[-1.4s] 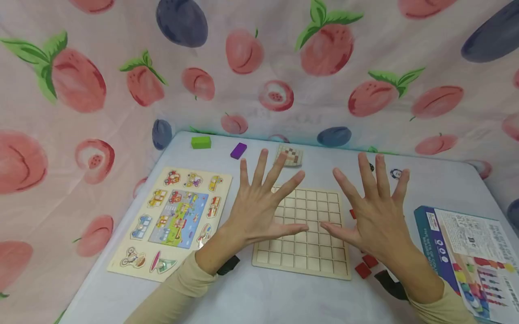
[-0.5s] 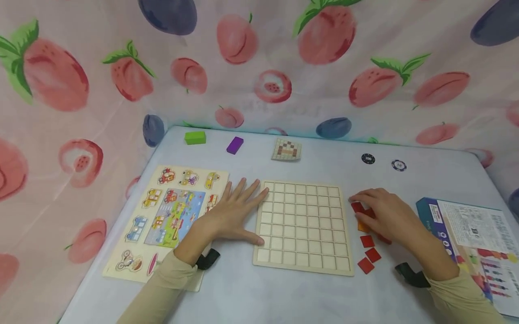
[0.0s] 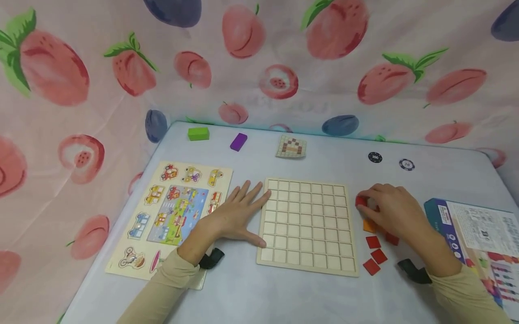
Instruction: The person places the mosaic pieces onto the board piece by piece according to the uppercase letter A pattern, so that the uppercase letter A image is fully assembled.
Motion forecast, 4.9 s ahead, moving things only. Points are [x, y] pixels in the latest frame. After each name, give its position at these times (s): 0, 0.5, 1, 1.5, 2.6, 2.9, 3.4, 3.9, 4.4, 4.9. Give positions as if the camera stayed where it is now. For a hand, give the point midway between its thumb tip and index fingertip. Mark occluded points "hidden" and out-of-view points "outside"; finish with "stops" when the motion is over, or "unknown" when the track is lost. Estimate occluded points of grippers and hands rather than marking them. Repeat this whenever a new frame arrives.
red square tile: [361, 201] [308, 188] stops
red square tile: hidden [385, 209] [385, 209] [385, 209] [389, 203] [360, 196] [317, 195] stops
right hand: [357, 204] [308, 191] [306, 193] [362, 211] [383, 207] [355, 200] [314, 198] [346, 202] [408, 214] [410, 212]

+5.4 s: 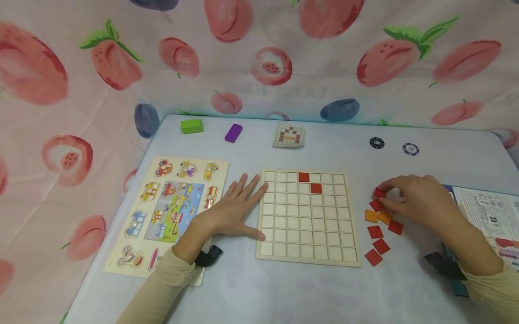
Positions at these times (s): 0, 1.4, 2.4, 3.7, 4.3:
red square tile: [379, 193] [329, 199] stops
red square tile: [376, 204] [377, 204] [332, 213] stops
red square tile: [407, 206] [407, 206] [407, 206] [406, 206] [336, 227]
right hand: [380, 198] [374, 208] [332, 217] [407, 213] [339, 230]

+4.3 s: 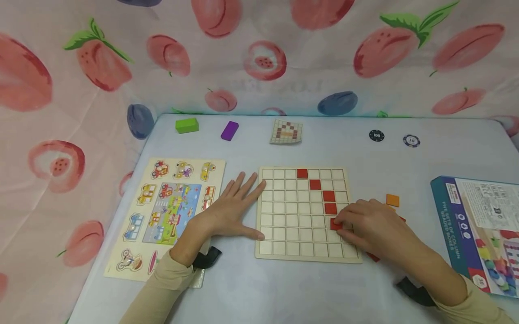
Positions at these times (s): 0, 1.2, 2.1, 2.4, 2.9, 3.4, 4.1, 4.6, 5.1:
red square tile: [402, 219] [398, 222] [289, 184] stops
red square tile: [376, 227] [376, 227] hidden hidden [375, 227] [374, 224] [280, 197] stops
right hand: [339, 227] [395, 230] [294, 188] [316, 192] [371, 225] [367, 226] [281, 202] [280, 202] [338, 230]

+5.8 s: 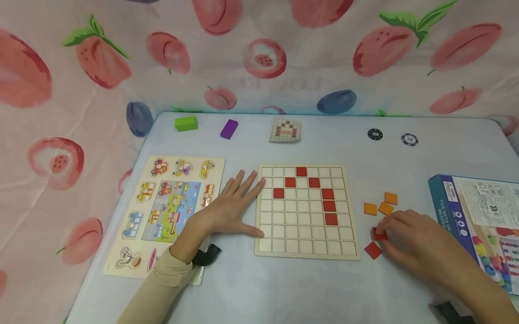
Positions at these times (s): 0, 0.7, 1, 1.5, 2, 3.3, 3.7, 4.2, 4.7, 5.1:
red square tile: [379, 234] [280, 206] stops
red square tile: [373, 250] hidden hidden hidden [373, 252] [278, 218] stops
orange square tile: [371, 209] [371, 209] [371, 209] [371, 209] [371, 209] [371, 209] [371, 209] [372, 208] [363, 201] [295, 206]
right hand: [375, 242] [284, 211] [282, 212] [331, 237] [368, 260] [278, 220] [307, 210] [361, 212] [357, 203] [298, 207]

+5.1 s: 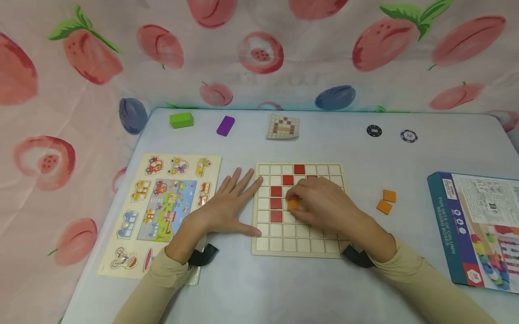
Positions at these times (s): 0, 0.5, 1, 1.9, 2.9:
orange square tile: [389, 195] [389, 195] [387, 194] [302, 203] [301, 204]
right hand: [295, 205] [315, 206] [385, 195] [303, 208] [374, 210]

